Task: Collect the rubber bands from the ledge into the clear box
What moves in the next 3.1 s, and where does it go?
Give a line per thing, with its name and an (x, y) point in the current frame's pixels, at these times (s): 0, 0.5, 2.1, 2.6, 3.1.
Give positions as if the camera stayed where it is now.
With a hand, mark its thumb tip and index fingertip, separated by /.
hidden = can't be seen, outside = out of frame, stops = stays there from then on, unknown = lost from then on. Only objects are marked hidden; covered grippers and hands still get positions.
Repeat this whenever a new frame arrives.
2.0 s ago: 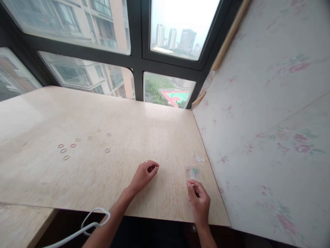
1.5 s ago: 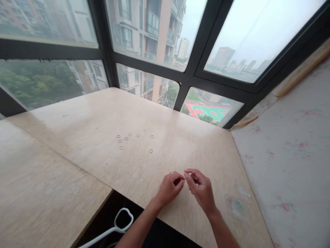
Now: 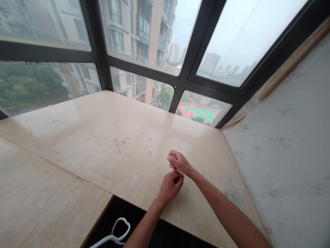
yellowish rubber band: (169, 160) (224, 188) hidden hidden hidden
olive rubber band: (119, 152) (119, 152) (119, 152) (121, 154) (143, 157)
left hand: (181, 178)/(184, 179) (184, 177)/(184, 177) (120, 154)/(120, 152) (123, 154)/(119, 158) (145, 158)/(144, 159)
right hand: (168, 158)/(170, 160) (228, 188)/(224, 191) unknown

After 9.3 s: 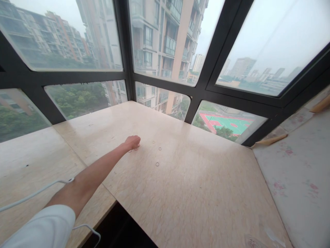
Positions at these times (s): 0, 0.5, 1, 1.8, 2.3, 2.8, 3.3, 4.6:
yellow rubber band: (139, 145) (156, 150) (224, 208) hidden hidden hidden hidden hidden
pale yellow rubber band: (153, 142) (153, 142) (153, 142) (153, 142) (153, 142) (153, 142) (153, 145) outside
left hand: (137, 146)/(137, 146) (156, 149)/(155, 150) (223, 205)/(222, 206) (232, 225)/(234, 228) (184, 188)/(186, 189) (179, 184)/(180, 189) (180, 185)/(178, 190) (184, 182)/(184, 180)

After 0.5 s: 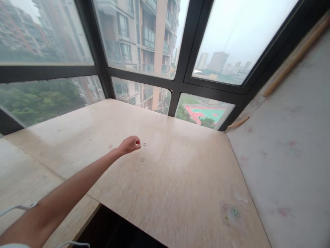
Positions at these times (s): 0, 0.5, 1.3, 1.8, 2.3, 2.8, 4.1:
yellow rubber band: (140, 146) (202, 186) hidden hidden hidden hidden hidden
pale yellow rubber band: (137, 138) (137, 138) (137, 138) (137, 138) (137, 138) (137, 142) (236, 215)
left hand: (139, 145)/(138, 146) (201, 183)/(200, 184) (209, 198)/(211, 200) (168, 176)/(170, 177) (164, 174)/(165, 178) (164, 175)/(163, 180) (168, 171)/(168, 170)

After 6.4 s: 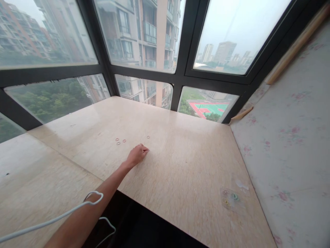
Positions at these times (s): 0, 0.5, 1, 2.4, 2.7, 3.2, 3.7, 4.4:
brown rubber band: (148, 151) (153, 153) (203, 171) hidden hidden hidden hidden hidden
small brown rubber band: (148, 137) (148, 137) (148, 137) (148, 137) (148, 137) (148, 137) (153, 145) (196, 168)
left hand: (148, 150)/(149, 151) (153, 152)/(152, 154) (206, 170)/(203, 171) (175, 173)/(178, 176) (167, 168)/(171, 170) (164, 166)/(167, 171) (165, 165)/(168, 167) (166, 165)/(168, 165)

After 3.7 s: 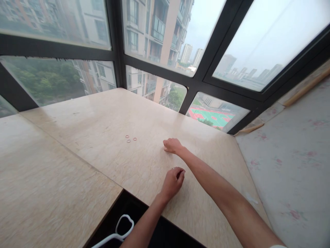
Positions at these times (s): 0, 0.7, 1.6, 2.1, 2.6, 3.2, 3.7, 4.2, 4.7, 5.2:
small brown rubber band: (164, 147) (218, 179) (266, 228) (250, 210) hidden hidden hidden hidden hidden hidden
dark rubber band: (129, 141) (129, 141) (129, 141) (129, 141) (129, 141) (129, 141) (129, 142) (163, 155) (255, 215) hidden
left hand: (183, 172)/(186, 174) (185, 171)/(185, 172) (187, 173)/(185, 171) (187, 173)/(184, 171) (187, 173)/(184, 171) (141, 146)/(139, 143) (131, 143)/(129, 143) (165, 156)/(164, 156) (255, 213)/(254, 215) (238, 197)/(236, 199)
right hand: (166, 148)/(166, 146) (219, 179)/(221, 181) (271, 233)/(264, 226) (255, 214)/(249, 209) (263, 225)/(255, 220) unknown

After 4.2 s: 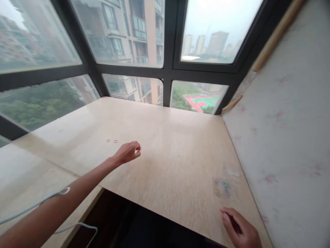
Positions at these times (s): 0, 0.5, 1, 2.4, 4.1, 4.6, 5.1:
dark rubber band: (140, 151) (230, 188) hidden hidden hidden hidden hidden
red rubber band: (108, 141) (108, 141) (108, 141) (108, 141) (108, 141) (108, 141) (119, 147)
left hand: (138, 151)/(139, 152) (226, 186)/(226, 188) (207, 174)/(208, 176) unknown
right hand: (224, 217)/(221, 214) (228, 216)/(222, 212) (227, 216)/(222, 213) (124, 147)/(123, 146) (246, 217)/(240, 210) unknown

